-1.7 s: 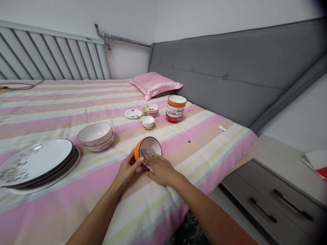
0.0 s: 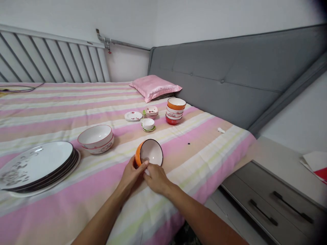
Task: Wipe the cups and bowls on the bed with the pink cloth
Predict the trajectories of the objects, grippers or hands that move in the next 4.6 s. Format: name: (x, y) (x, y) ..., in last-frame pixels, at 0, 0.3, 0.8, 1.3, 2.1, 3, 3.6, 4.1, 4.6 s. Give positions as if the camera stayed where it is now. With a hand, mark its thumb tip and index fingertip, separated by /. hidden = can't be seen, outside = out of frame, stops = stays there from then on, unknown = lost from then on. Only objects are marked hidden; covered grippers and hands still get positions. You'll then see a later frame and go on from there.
orange bowl with white interior: (149, 154) (148, 155) (143, 161) (152, 155) (138, 153) (151, 155) (152, 163) (148, 165) (146, 163)
pale pink cloth: (147, 167) (146, 162) (146, 161) (151, 166) (154, 162) (140, 158) (156, 150) (147, 154) (143, 156)
left hand: (148, 162)/(145, 156) (145, 161)/(144, 158) (134, 155)/(139, 154) (149, 163)/(144, 150) (138, 156)/(129, 149) (150, 170)/(149, 158) (151, 176)/(149, 151) (151, 173)/(147, 154) (152, 170)/(146, 156)
right hand: (143, 172)/(140, 167) (146, 176)/(138, 168) (147, 171)/(141, 167) (144, 171)/(140, 163) (160, 165)/(157, 150) (137, 176)/(130, 162) (162, 149)/(154, 146) (151, 159)/(143, 155) (143, 161)/(138, 153)

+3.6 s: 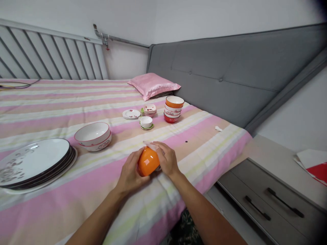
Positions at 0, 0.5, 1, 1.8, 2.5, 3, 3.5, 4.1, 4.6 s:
orange bowl with white interior: (149, 161) (145, 162) (142, 160) (146, 160) (144, 158) (144, 157) (142, 159) (144, 157) (141, 160)
pale pink cloth: (153, 148) (143, 151) (140, 153) (151, 145) (143, 151) (149, 152) (145, 153) (154, 148) (142, 149)
left hand: (148, 173)/(146, 148) (148, 170)/(144, 151) (148, 167)/(143, 153) (148, 171)/(144, 149) (146, 166)/(142, 156) (145, 167)/(140, 148) (148, 168)/(141, 148) (146, 166)/(139, 146) (145, 165)/(140, 151)
right hand: (159, 147)/(151, 144) (148, 156)/(140, 152) (139, 158)/(135, 150) (153, 149)/(147, 141) (144, 159)/(138, 160) (160, 150)/(157, 148) (149, 138)/(147, 139) (156, 132)/(153, 133) (138, 162)/(133, 152)

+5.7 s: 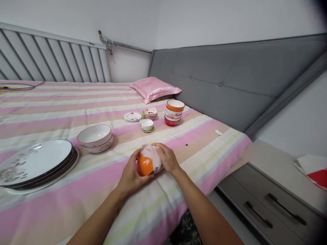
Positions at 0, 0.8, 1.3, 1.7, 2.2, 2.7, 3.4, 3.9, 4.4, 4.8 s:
pale pink cloth: (153, 156) (145, 152) (144, 153) (153, 150) (145, 152) (146, 151) (157, 152) (152, 151) (144, 153) (158, 159)
left hand: (153, 174)/(141, 149) (148, 170)/(139, 146) (151, 171)/(140, 148) (152, 172)/(140, 148) (148, 171)/(140, 151) (146, 165)/(141, 151) (154, 172)/(145, 149) (150, 170)/(142, 153) (142, 162)/(140, 158) (150, 169)/(143, 153)
right hand: (158, 146)/(152, 145) (137, 163)/(138, 156) (141, 159)/(142, 151) (154, 147)/(150, 145) (148, 153)/(142, 148) (137, 164)/(133, 157) (161, 146)/(153, 142) (158, 149)/(149, 144) (136, 165)/(131, 158) (159, 147)/(151, 145)

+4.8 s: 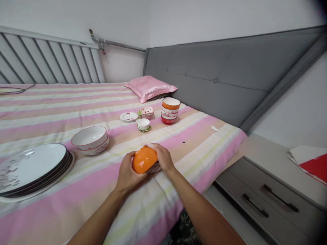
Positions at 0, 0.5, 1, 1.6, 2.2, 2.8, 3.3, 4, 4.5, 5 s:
pale pink cloth: (155, 158) (142, 152) (144, 150) (157, 159) (143, 153) (142, 152) (139, 155) (151, 152) (145, 152) (143, 151)
left hand: (147, 168)/(139, 154) (145, 167)/(137, 153) (140, 161)/(136, 157) (148, 169)/(140, 154) (141, 163)/(137, 155) (145, 168)/(140, 150) (142, 165)/(136, 157) (149, 170)/(143, 150) (147, 168)/(139, 152) (142, 161)/(139, 155)
right hand: (155, 146)/(147, 145) (145, 153)/(138, 147) (129, 167)/(127, 158) (159, 145)/(150, 145) (132, 167)/(130, 160) (144, 156)/(138, 152) (131, 169)/(128, 160) (155, 145)/(146, 145) (151, 151)/(143, 147) (130, 167)/(126, 159)

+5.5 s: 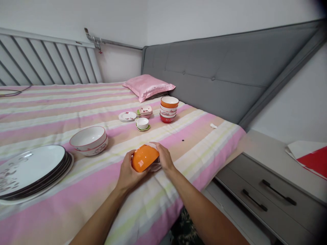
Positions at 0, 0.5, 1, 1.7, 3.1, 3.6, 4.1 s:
pale pink cloth: (156, 157) (139, 153) (144, 149) (157, 159) (156, 155) (150, 151) (146, 151)
left hand: (149, 167)/(139, 152) (145, 164)/(136, 152) (140, 160)/(136, 153) (150, 170)/(142, 149) (149, 169)/(141, 153) (145, 170)/(140, 153) (140, 159)/(137, 155)
right hand: (158, 144)/(149, 143) (139, 159)/(133, 152) (129, 166)/(125, 158) (162, 143)/(154, 141) (156, 146)/(149, 146) (148, 151)/(146, 146) (126, 171)/(124, 157)

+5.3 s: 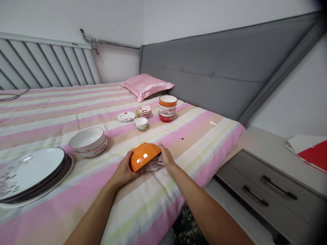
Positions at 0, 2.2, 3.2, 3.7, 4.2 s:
orange bowl with white interior: (145, 157) hidden (144, 159) (138, 161) (138, 158)
pale pink cloth: (155, 163) (143, 150) (155, 162) (142, 154) (140, 153)
right hand: (160, 143)/(153, 148) (124, 170)/(120, 160) (157, 144)/(150, 148) (145, 153)/(138, 147) (127, 168)/(124, 160)

